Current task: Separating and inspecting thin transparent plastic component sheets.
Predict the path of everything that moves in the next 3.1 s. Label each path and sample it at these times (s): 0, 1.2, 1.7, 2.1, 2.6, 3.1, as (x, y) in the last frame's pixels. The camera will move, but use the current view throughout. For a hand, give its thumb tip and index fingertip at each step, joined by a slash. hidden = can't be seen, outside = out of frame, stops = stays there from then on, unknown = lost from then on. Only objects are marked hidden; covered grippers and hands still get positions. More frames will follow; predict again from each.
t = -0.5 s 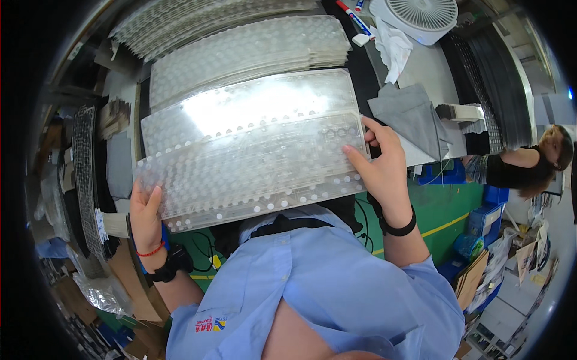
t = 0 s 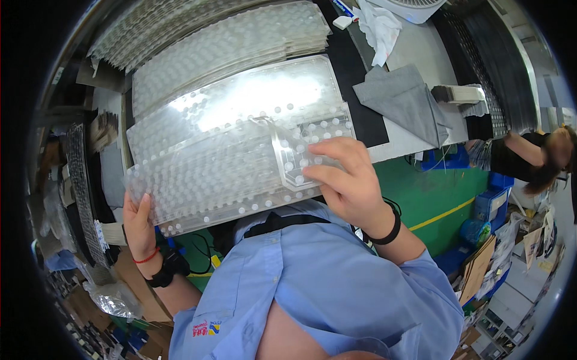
transparent dotted plastic sheet: (230, 171) (232, 181) (243, 169) (243, 161) (228, 141) (238, 169)
left hand: (145, 194)/(140, 174) (137, 205)/(137, 188) (121, 204)/(119, 181) (144, 201)/(136, 186) (120, 182)/(123, 177) (138, 194)/(136, 179)
right hand: (324, 175)/(311, 170) (337, 180)/(328, 159) (361, 139)/(340, 131) (367, 133)/(348, 121) (347, 139)/(344, 104) (347, 138)/(347, 113)

